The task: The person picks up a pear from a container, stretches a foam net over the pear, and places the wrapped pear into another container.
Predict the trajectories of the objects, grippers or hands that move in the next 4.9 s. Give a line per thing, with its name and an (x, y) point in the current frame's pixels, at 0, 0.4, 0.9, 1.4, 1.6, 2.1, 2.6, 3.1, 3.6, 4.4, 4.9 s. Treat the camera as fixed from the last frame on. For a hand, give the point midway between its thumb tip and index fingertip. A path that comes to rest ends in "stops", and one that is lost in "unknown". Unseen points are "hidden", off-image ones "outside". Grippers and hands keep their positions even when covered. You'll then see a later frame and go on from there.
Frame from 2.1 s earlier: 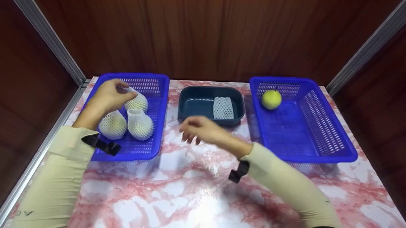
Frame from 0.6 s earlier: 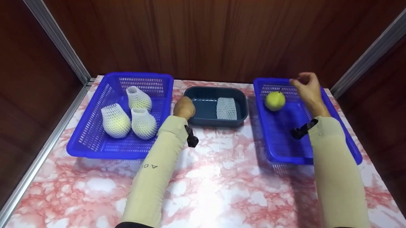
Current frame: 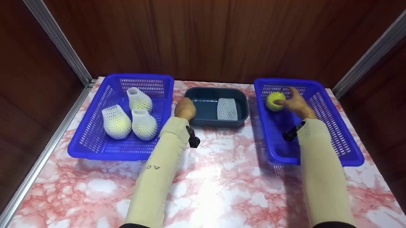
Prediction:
yellow-green pear: (275, 101) (275, 101) (274, 102) (273, 104) (274, 104) (279, 107) (283, 98) (285, 93) (284, 94) (259, 123) (243, 141)
right hand: (285, 92) (279, 94) (274, 99) (273, 100) (273, 101) (277, 102) (281, 92) (282, 88) (281, 89) (257, 120) (240, 140)

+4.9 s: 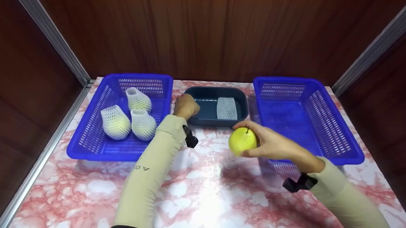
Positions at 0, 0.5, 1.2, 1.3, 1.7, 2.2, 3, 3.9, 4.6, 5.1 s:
yellow-green pear: (243, 141) (235, 149) (224, 160) (224, 161) (221, 163) (221, 163) (220, 158) stops
left hand: (194, 102) (203, 91) (213, 138) (214, 145) (219, 159) (220, 159) (220, 154) (215, 148) (200, 124) (202, 119)
right hand: (240, 139) (236, 147) (225, 156) (224, 156) (222, 159) (225, 159) (225, 154) (236, 142) (244, 98) (239, 101)

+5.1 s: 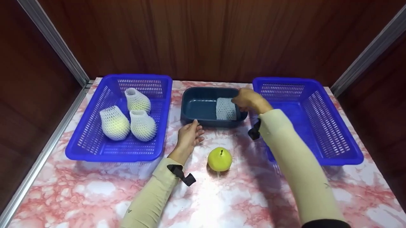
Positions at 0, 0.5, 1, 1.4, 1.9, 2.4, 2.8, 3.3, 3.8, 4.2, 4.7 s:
white foam net sleeve: (226, 109) (224, 109) (222, 109) (222, 107) (222, 103) (222, 99) (222, 108) (226, 121) (218, 136) (226, 138) (206, 132)
left hand: (201, 120) (202, 118) (203, 118) (203, 118) (203, 118) (203, 118) (204, 113) (209, 104) (215, 113) (220, 115) unknown
right hand: (238, 102) (231, 110) (233, 105) (234, 102) (233, 97) (234, 91) (234, 101) (235, 119) (232, 121) (229, 117) (231, 122)

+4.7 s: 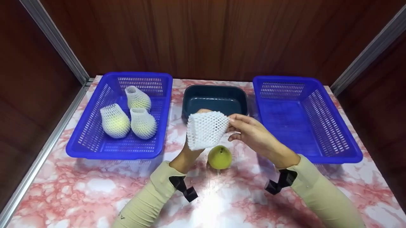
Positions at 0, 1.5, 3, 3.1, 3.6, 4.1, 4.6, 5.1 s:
white foam net sleeve: (207, 130) (221, 150) (220, 153) (220, 154) (220, 156) (220, 158) (220, 159) (221, 156)
right hand: (231, 120) (232, 146) (227, 151) (227, 152) (229, 156) (227, 154) (226, 156) (228, 152)

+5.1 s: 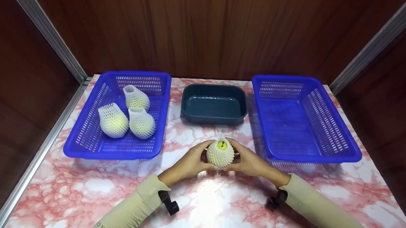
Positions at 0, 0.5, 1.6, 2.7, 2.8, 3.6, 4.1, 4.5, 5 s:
yellow-green pear: (220, 155) (221, 151) (225, 142) (224, 138) (224, 139) (222, 138) (219, 137) (219, 139) (215, 142)
white foam net sleeve: (220, 155) (221, 151) (225, 141) (224, 137) (224, 138) (221, 136) (219, 136) (218, 137) (215, 140)
left hand: (221, 152) (221, 150) (217, 138) (216, 136) (217, 136) (216, 135) (216, 134) (217, 135) (216, 140)
right hand: (227, 151) (227, 149) (236, 142) (236, 137) (235, 137) (234, 135) (234, 133) (231, 135) (230, 134)

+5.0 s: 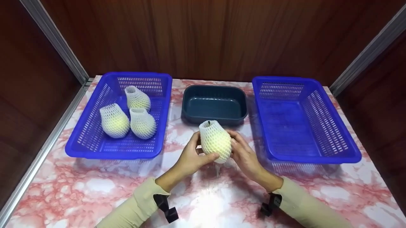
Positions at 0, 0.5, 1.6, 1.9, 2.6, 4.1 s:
yellow-green pear: (216, 142) (209, 144) (128, 123) (119, 123) (119, 131) (129, 140)
white foam net sleeve: (215, 141) (209, 142) (125, 122) (117, 122) (118, 129) (128, 138)
left hand: (216, 140) (211, 140) (131, 119) (122, 118) (122, 124) (131, 137)
right hand: (231, 134) (226, 135) (178, 138) (166, 139) (160, 142) (160, 142)

